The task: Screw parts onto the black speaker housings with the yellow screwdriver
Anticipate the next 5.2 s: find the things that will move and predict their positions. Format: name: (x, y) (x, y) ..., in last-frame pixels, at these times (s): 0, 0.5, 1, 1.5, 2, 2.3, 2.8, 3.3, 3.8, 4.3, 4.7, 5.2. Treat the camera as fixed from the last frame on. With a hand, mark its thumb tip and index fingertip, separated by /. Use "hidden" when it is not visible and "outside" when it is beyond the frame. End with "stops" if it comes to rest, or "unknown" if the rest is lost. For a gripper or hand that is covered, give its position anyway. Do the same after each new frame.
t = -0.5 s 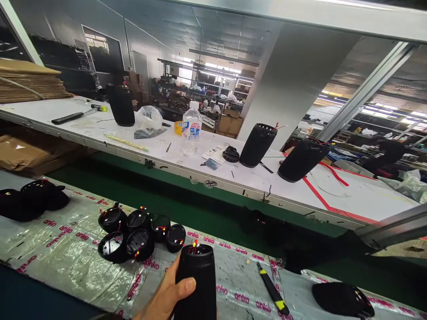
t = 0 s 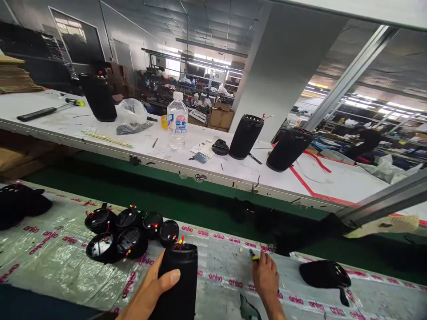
yellow and black hand tool: (256, 260) (250, 268) (246, 261) (217, 257) (210, 270) (216, 248) (197, 267) (195, 268) (215, 271) (225, 283) (234, 280) (253, 249)
black speaker housing: (177, 284) (174, 295) (178, 297) (175, 297) (174, 301) (176, 300) (174, 301) (170, 301) (175, 301) (176, 308) (176, 308) (169, 302)
left hand: (176, 265)/(181, 242) (177, 279)/(178, 250) (181, 281)/(181, 256) (183, 291)/(180, 254) (180, 305)/(176, 259) (182, 288)/(183, 262) (183, 298)/(180, 260) (176, 301)/(173, 261) (182, 297)/(176, 262) (181, 308)/(175, 265) (184, 304)/(176, 267) (178, 285)/(167, 263)
right hand: (252, 261)/(255, 254) (251, 256)/(244, 258) (211, 306)/(201, 292) (203, 299)/(201, 295) (211, 312)/(203, 302) (209, 291)/(204, 292) (200, 307)/(198, 304) (199, 312)/(198, 306) (204, 314)/(204, 304) outside/(206, 310) (206, 319)/(203, 310) (250, 254)/(249, 246)

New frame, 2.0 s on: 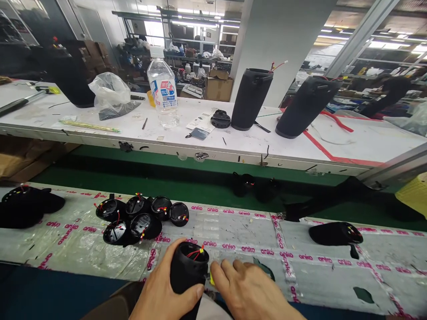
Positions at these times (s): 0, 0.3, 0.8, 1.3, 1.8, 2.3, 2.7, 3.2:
yellow and black hand tool: (213, 280) hidden (192, 283) (190, 282) (221, 283) (238, 301) (252, 295) (265, 223)
left hand: (194, 282)/(186, 240) (193, 269)/(193, 243) (196, 278)/(190, 241) (190, 279)/(183, 243) (196, 276)/(186, 243) (196, 285)/(186, 246) (198, 281)/(187, 247) (190, 264)/(178, 244)
right hand: (226, 284)/(217, 276) (222, 269)/(217, 269) (215, 281)/(213, 280) (215, 285)/(213, 282) (220, 285)/(218, 278) (232, 292)/(221, 283) (222, 289)/(218, 283) (260, 225)/(259, 217)

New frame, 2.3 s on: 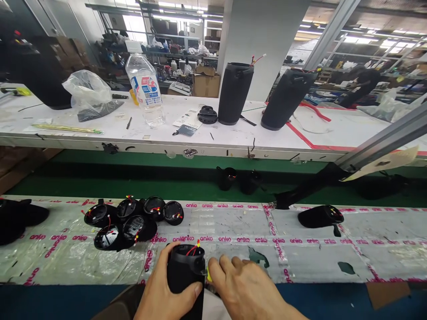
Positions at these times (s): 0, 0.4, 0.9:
yellow and black hand tool: (209, 277) (208, 272) (252, 214)
black speaker housing: (185, 279) (186, 278) (179, 274)
left hand: (189, 278)/(179, 243) (192, 274)/(180, 244) (184, 259)/(172, 242)
right hand: (226, 280)/(215, 274) (216, 280)/(212, 274) (252, 216)/(251, 209)

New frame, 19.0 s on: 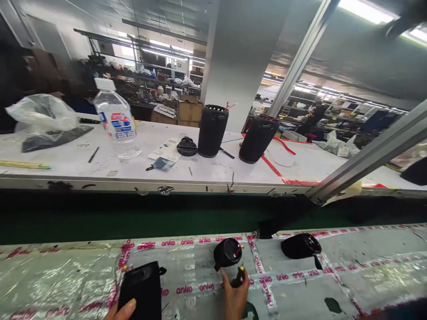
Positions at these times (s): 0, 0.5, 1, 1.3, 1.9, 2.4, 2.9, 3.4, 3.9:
yellow and black hand tool: hidden hidden outside outside (165, 319) outside (151, 313) stops
black speaker housing: hidden outside outside outside outside (134, 317) (136, 311) (139, 312) (140, 311)

